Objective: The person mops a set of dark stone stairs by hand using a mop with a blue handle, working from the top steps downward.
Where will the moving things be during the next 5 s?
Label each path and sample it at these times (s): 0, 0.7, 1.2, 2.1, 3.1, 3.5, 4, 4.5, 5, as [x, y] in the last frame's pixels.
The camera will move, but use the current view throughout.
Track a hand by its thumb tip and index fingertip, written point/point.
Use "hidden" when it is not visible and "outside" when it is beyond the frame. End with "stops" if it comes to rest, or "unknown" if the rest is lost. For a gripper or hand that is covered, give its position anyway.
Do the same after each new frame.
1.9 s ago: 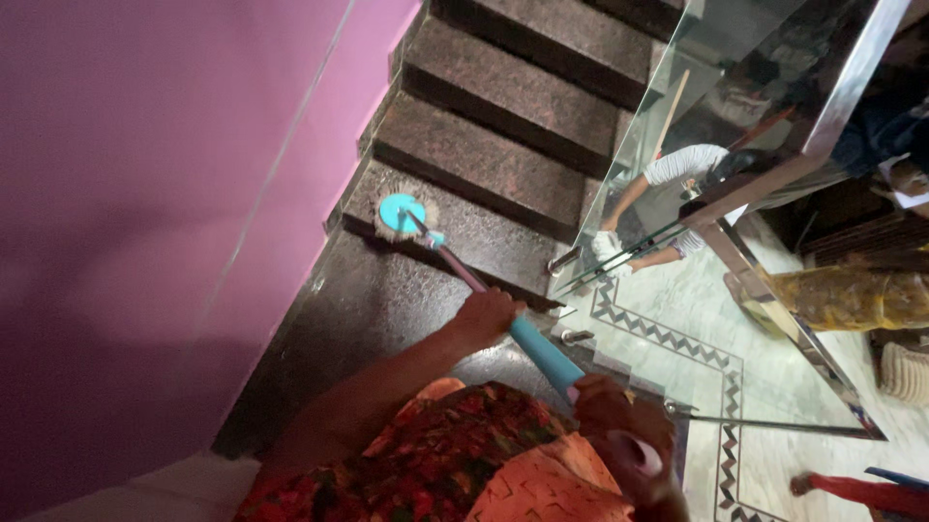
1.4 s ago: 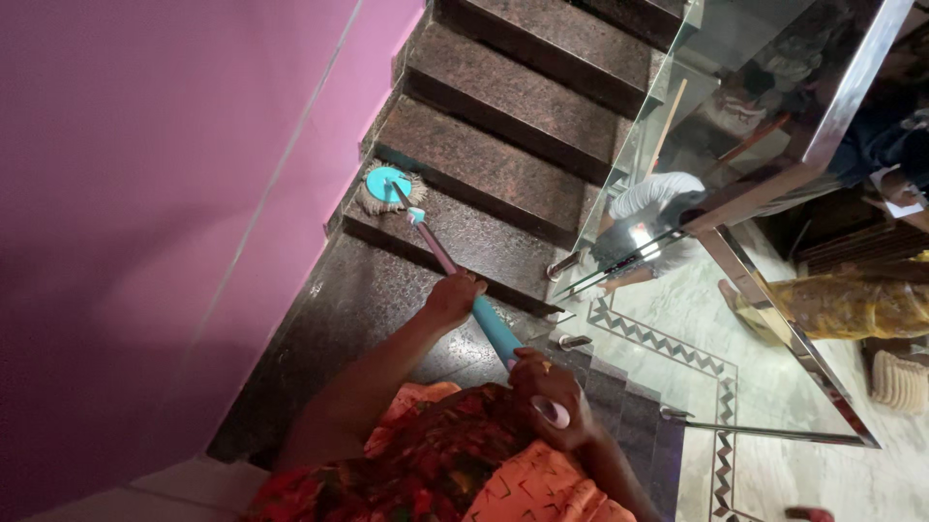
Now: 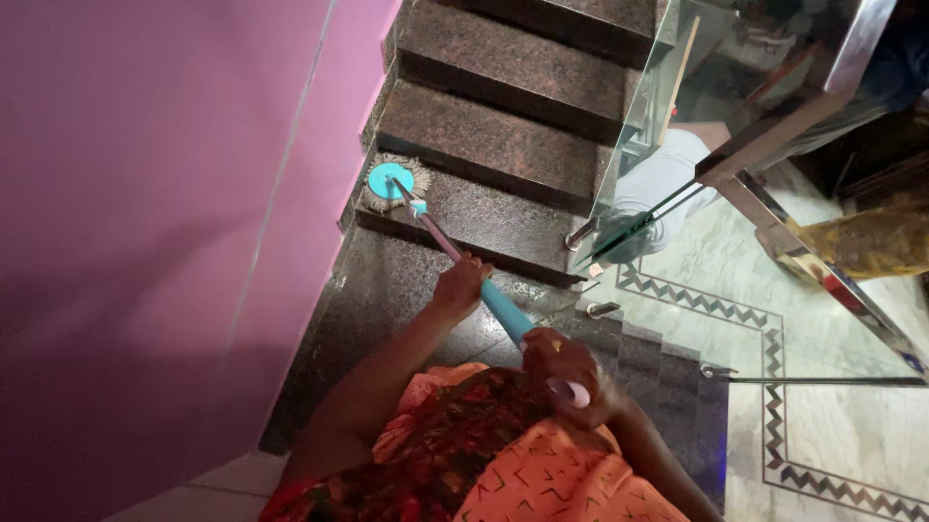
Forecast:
spin mop with blue handle: [488, 290] [484, 293] [496, 288] [514, 278] [621, 315] [669, 337] [691, 337] [711, 347] [742, 373]
left hand: [483, 283]/[488, 273] [475, 287]/[480, 279] [487, 287]/[488, 281] [499, 283]/[502, 277] [603, 319]/[606, 310] [640, 343]/[640, 337] [651, 344]/[664, 336] [666, 350]/[667, 346] [702, 379]/[706, 375]
right hand: [550, 391]/[541, 385] [518, 395]/[513, 395] [544, 394]/[544, 392] [577, 373]/[574, 367] [699, 436]/[703, 432] [746, 467]/[749, 460] [799, 466]/[797, 453] [900, 507]/[889, 494] outside

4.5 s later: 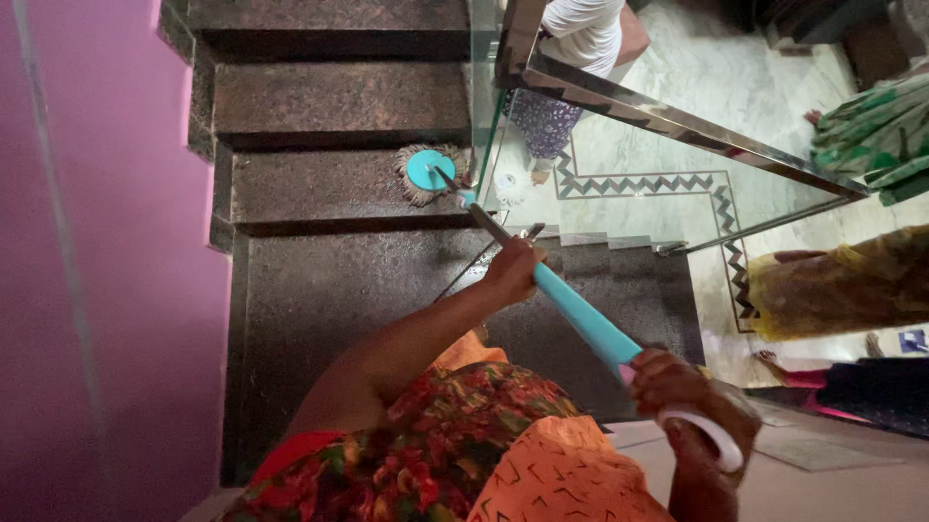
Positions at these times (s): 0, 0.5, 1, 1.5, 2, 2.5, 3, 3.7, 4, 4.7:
spin mop with blue handle: [541, 274] [569, 294] [560, 289] [520, 282] [482, 264] [413, 253] [376, 259] [343, 274] [358, 271] [330, 279]
left hand: [537, 277]/[536, 273] [571, 297]/[572, 292] [569, 288]/[570, 285] [532, 278]/[535, 274] [495, 265]/[491, 258] [432, 242]/[429, 245] [407, 243]/[402, 247] [380, 246]/[381, 246] [377, 251]/[378, 252] [366, 250]/[369, 246]
right hand: [669, 420]/[665, 405] [748, 418]/[739, 394] [702, 386]/[693, 360] [659, 360]/[650, 333] [637, 336]/[627, 311] [518, 333]/[519, 312] [449, 347]/[451, 332] [386, 390]/[389, 385] [426, 341]/[425, 330] [394, 389]/[375, 395]

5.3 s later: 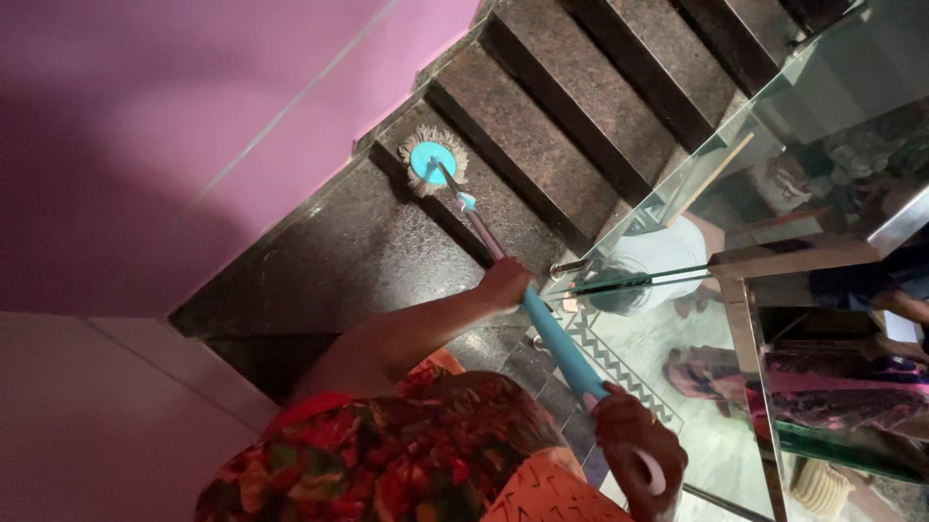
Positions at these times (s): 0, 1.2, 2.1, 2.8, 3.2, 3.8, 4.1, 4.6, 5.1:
spin mop with blue handle: [530, 299] [508, 275] [526, 311] [550, 343] [564, 350] [575, 366] [573, 362] [591, 378] [626, 419]
left hand: [517, 293]/[521, 290] [499, 264]/[513, 248] [516, 311]/[520, 303] [539, 349]/[549, 339] [545, 355]/[562, 339] [555, 372]/[574, 356] [559, 357]/[572, 350] [571, 378]/[598, 364] [605, 417]/[616, 409]
right hand: [595, 432]/[601, 435] [549, 413]/[540, 399] [552, 417]/[545, 403] [579, 468]/[579, 448] [592, 466]/[587, 448] [614, 484]/[609, 468] [600, 474]/[594, 458] [624, 493]/[619, 480] outside

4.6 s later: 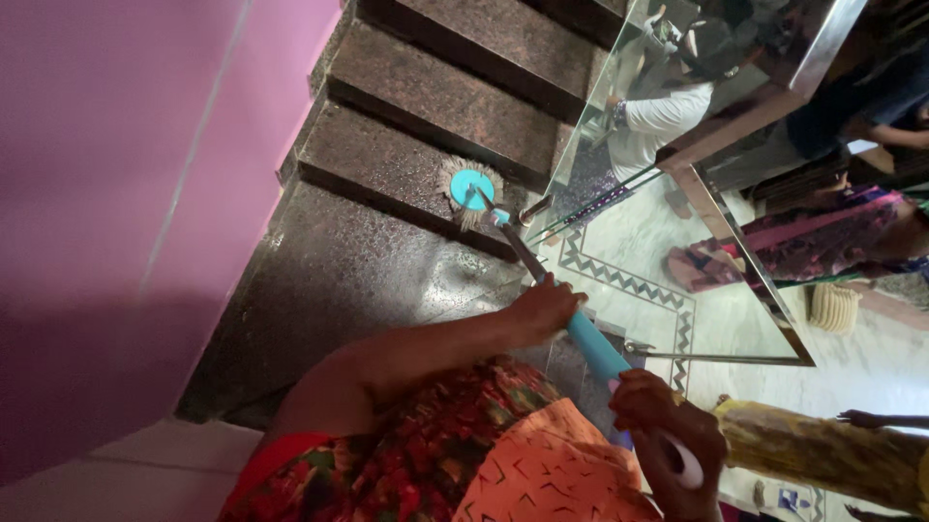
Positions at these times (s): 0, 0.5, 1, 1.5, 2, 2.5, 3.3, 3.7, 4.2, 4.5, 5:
spin mop with blue handle: [576, 323] [622, 347] [638, 343] [631, 320] [662, 337] [643, 332] [539, 262] [504, 241] [477, 242] [480, 253] [479, 271]
left hand: [563, 325]/[583, 302] [607, 348]/[614, 336] [617, 342]/[635, 325] [611, 333]/[624, 327] [644, 352]/[660, 340] [630, 330]/[633, 324] [526, 263]/[526, 261] [490, 244]/[494, 239] [468, 242]/[465, 243] [470, 255]/[472, 252] [470, 270]/[471, 270]
right hand: [633, 429]/[624, 420] [710, 462]/[698, 455] [750, 461]/[736, 448] [783, 458]/[765, 450] [846, 495]/[849, 497] [864, 517]/outside [689, 382]/[682, 376] [628, 348]/[621, 340] [592, 347]/[587, 342] [613, 360]/[607, 354] [627, 387]/[622, 381]

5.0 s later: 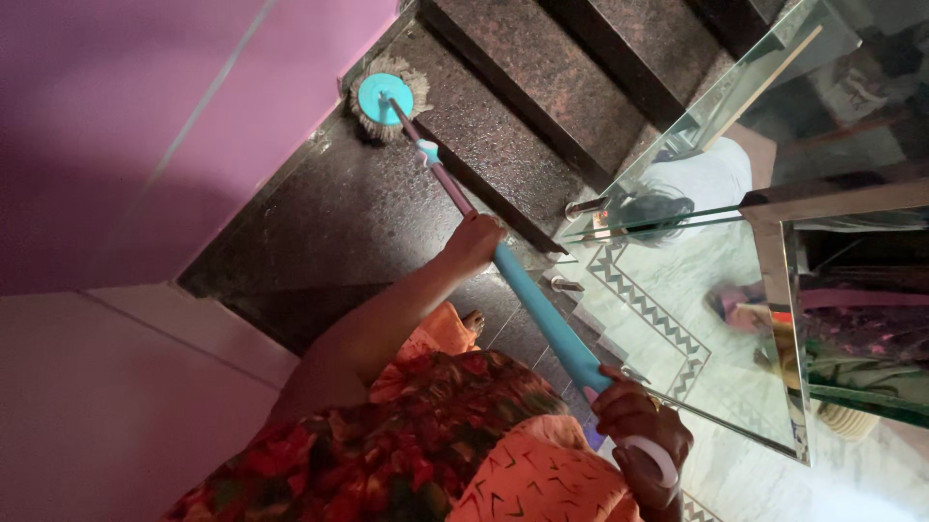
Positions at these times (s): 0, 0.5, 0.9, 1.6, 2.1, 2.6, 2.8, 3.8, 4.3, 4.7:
spin mop with blue handle: [501, 254] [501, 260] [524, 271] [476, 288] [532, 317] [506, 288] [513, 299] [513, 298] [507, 288] [504, 286]
left hand: [494, 246]/[495, 247] [489, 255]/[487, 250] [493, 263]/[493, 259] [455, 294]/[461, 266] [517, 319]/[520, 301] [479, 276]/[484, 264] [482, 286]/[488, 276] [486, 294]/[492, 263] [488, 289]/[495, 261] [488, 281]/[495, 261]
right hand: [608, 440]/[606, 430] [618, 433]/[615, 433] [645, 458]/[631, 441] [570, 433]/[567, 428] [632, 460]/[628, 457] [593, 414]/[582, 404] [601, 428]/[592, 419] [581, 411]/[578, 402] [580, 404]/[576, 389] [581, 404]/[575, 386]

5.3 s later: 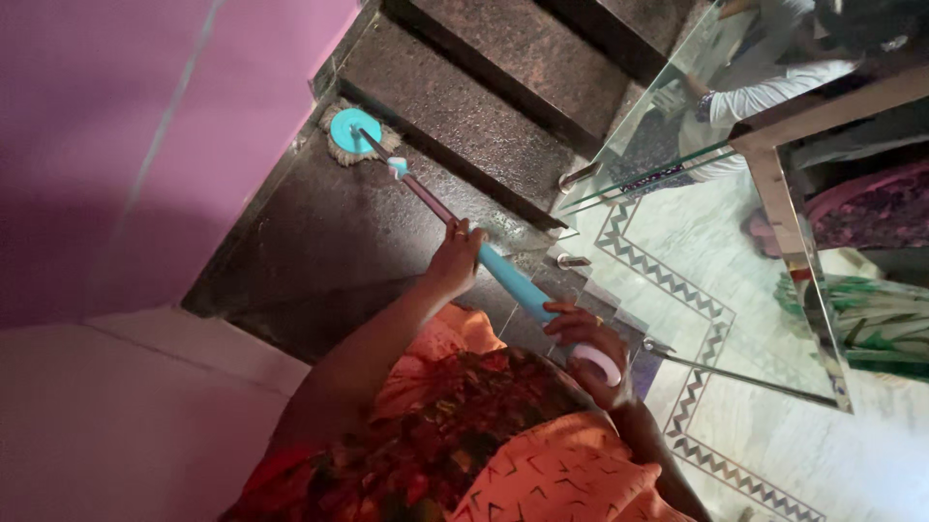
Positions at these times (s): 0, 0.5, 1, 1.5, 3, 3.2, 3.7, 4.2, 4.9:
spin mop with blue handle: [486, 255] [467, 239] [476, 225] [478, 221] [551, 287] [551, 293] [530, 309] [518, 331] [521, 355]
left hand: [473, 256]/[482, 234] [451, 248]/[463, 226] [464, 243]/[468, 218] [484, 228]/[474, 216] [526, 270]/[522, 267] [524, 273]/[526, 268] [500, 294]/[500, 272] [487, 307]/[486, 286] [489, 309]/[486, 297]
right hand: [567, 359]/[557, 342] [533, 350]/[527, 343] [550, 338]/[542, 326] [559, 332]/[550, 323] [649, 381]/[645, 379] [647, 390]/[645, 383] [643, 393]/[643, 385] [637, 419]/[628, 416] [640, 451]/[639, 455]

